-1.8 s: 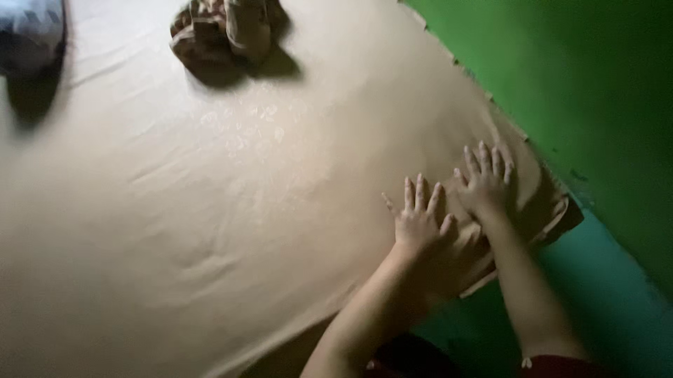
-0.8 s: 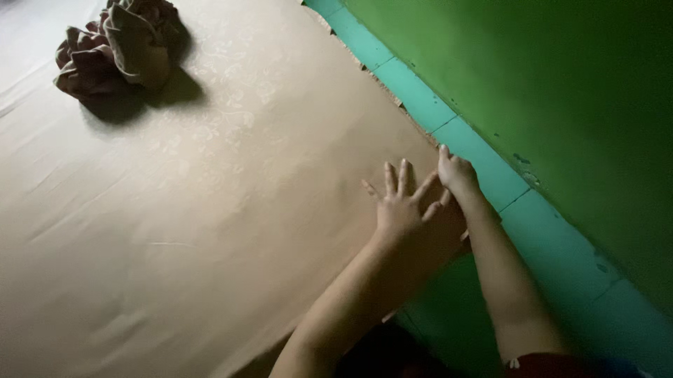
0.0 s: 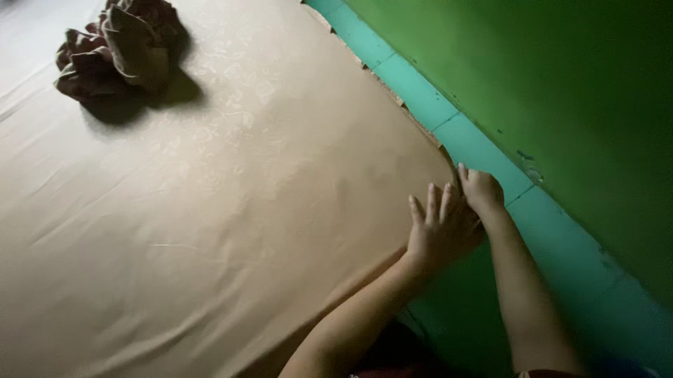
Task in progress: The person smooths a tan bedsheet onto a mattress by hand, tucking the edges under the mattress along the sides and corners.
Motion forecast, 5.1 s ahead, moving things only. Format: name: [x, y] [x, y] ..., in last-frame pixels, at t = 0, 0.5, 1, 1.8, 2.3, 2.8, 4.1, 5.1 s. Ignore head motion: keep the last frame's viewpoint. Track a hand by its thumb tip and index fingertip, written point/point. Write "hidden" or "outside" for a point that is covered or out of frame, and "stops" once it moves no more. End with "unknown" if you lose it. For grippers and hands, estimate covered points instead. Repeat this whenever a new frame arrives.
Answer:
tan bedsheet: [168, 158] [177, 162] [170, 161] [122, 191] [112, 200] [103, 206] [45, 204] [6, 196]
left hand: [478, 238]/[469, 197] [455, 265]/[464, 243] [452, 268]/[451, 260] [409, 292]/[414, 259] [305, 283]/[274, 263] [188, 289]/[150, 291] [218, 299]/[188, 277] [223, 372]/[187, 370]
right hand: [463, 166]/[465, 185] [476, 185]/[489, 189] [497, 195]/[497, 211] [411, 207]/[424, 182] [339, 246]/[335, 209] [329, 233]/[329, 193] [280, 253]/[278, 218] [318, 324]/[298, 302]

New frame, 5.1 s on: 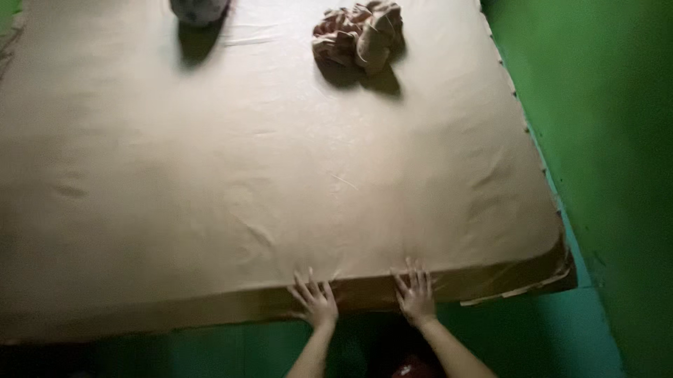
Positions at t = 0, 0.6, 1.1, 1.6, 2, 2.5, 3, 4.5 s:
tan bedsheet: [273, 116] [262, 126] [250, 119] [253, 125] [251, 130] [242, 135] [236, 144] [202, 143]
left hand: [328, 280]/[306, 266] [264, 260]/[239, 242] [251, 294]/[242, 272] [258, 305]/[243, 279] [241, 299]/[242, 289] [235, 292]/[224, 270] [188, 270]/[172, 250] [146, 261]/[144, 246]
right hand: [396, 284]/[393, 263] [318, 261]/[317, 232] [295, 278]/[294, 257] [281, 303]/[287, 271] [291, 302]/[284, 282] [269, 288]/[267, 264] [226, 263]/[229, 240] [203, 245]/[206, 224]

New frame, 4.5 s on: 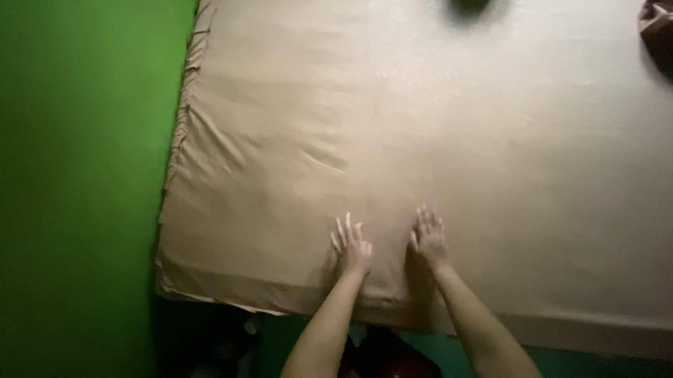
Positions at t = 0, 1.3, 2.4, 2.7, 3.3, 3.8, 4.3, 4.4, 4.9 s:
tan bedsheet: [442, 116] [360, 132] [344, 145] [382, 136] [432, 133] [456, 126] [471, 122] [467, 120] [483, 124]
left hand: [361, 245]/[356, 227] [239, 255]/[214, 252] [233, 225]/[217, 213] [229, 257]/[206, 252] [350, 286]/[348, 261] [403, 283]/[403, 248] [392, 318]/[392, 283] [401, 315]/[410, 289] [438, 301]/[423, 325]
right hand: [410, 234]/[417, 212] [274, 242]/[264, 226] [257, 204]/[263, 183] [243, 276]/[242, 256] [377, 282]/[379, 261] [416, 267]/[426, 246] [427, 316]/[454, 292] [451, 312]/[478, 296] [568, 306]/[585, 329]

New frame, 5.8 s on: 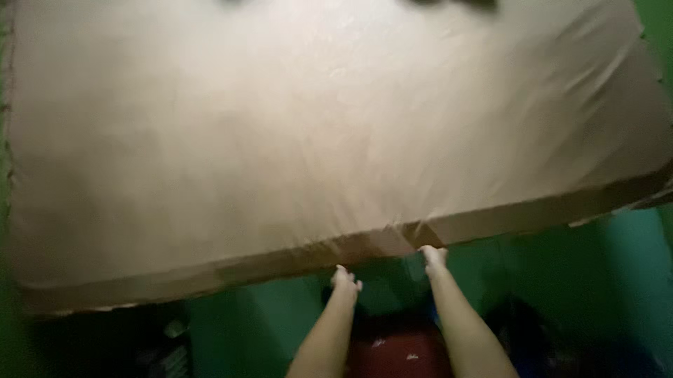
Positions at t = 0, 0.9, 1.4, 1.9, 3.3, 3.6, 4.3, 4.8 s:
tan bedsheet: [316, 89] [346, 94] [344, 84] [359, 65] [422, 48] [395, 47] [431, 30] [428, 35]
left hand: [339, 264]/[346, 269] [404, 248]/[407, 253] [430, 237]/[430, 248] [500, 243]/[498, 249] [635, 157]/[594, 143] [663, 180]/[615, 166] [651, 60]/[599, 89] [627, 56]/[576, 70]
right hand: [419, 243]/[422, 242] [474, 234]/[475, 240] [522, 221]/[520, 227] [611, 207]/[631, 209] [605, 116]/[614, 86] [633, 141]/[633, 110] [611, 47]/[595, 21] [622, 28]/[587, 35]

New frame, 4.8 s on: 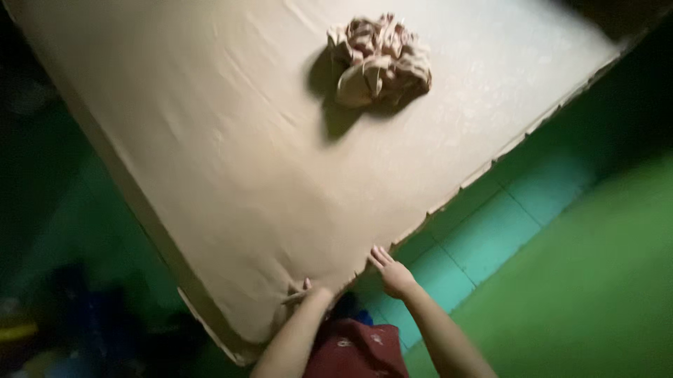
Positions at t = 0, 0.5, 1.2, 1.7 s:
tan bedsheet: [279, 110] [304, 105] [301, 96] [317, 87]
left hand: [349, 281]/[327, 249] [418, 257]/[420, 230] [453, 202]/[453, 196] [454, 200]/[455, 199]
right hand: [387, 277]/[373, 252] [456, 230]/[441, 203] [482, 176]/[472, 172] [476, 178]/[473, 177]

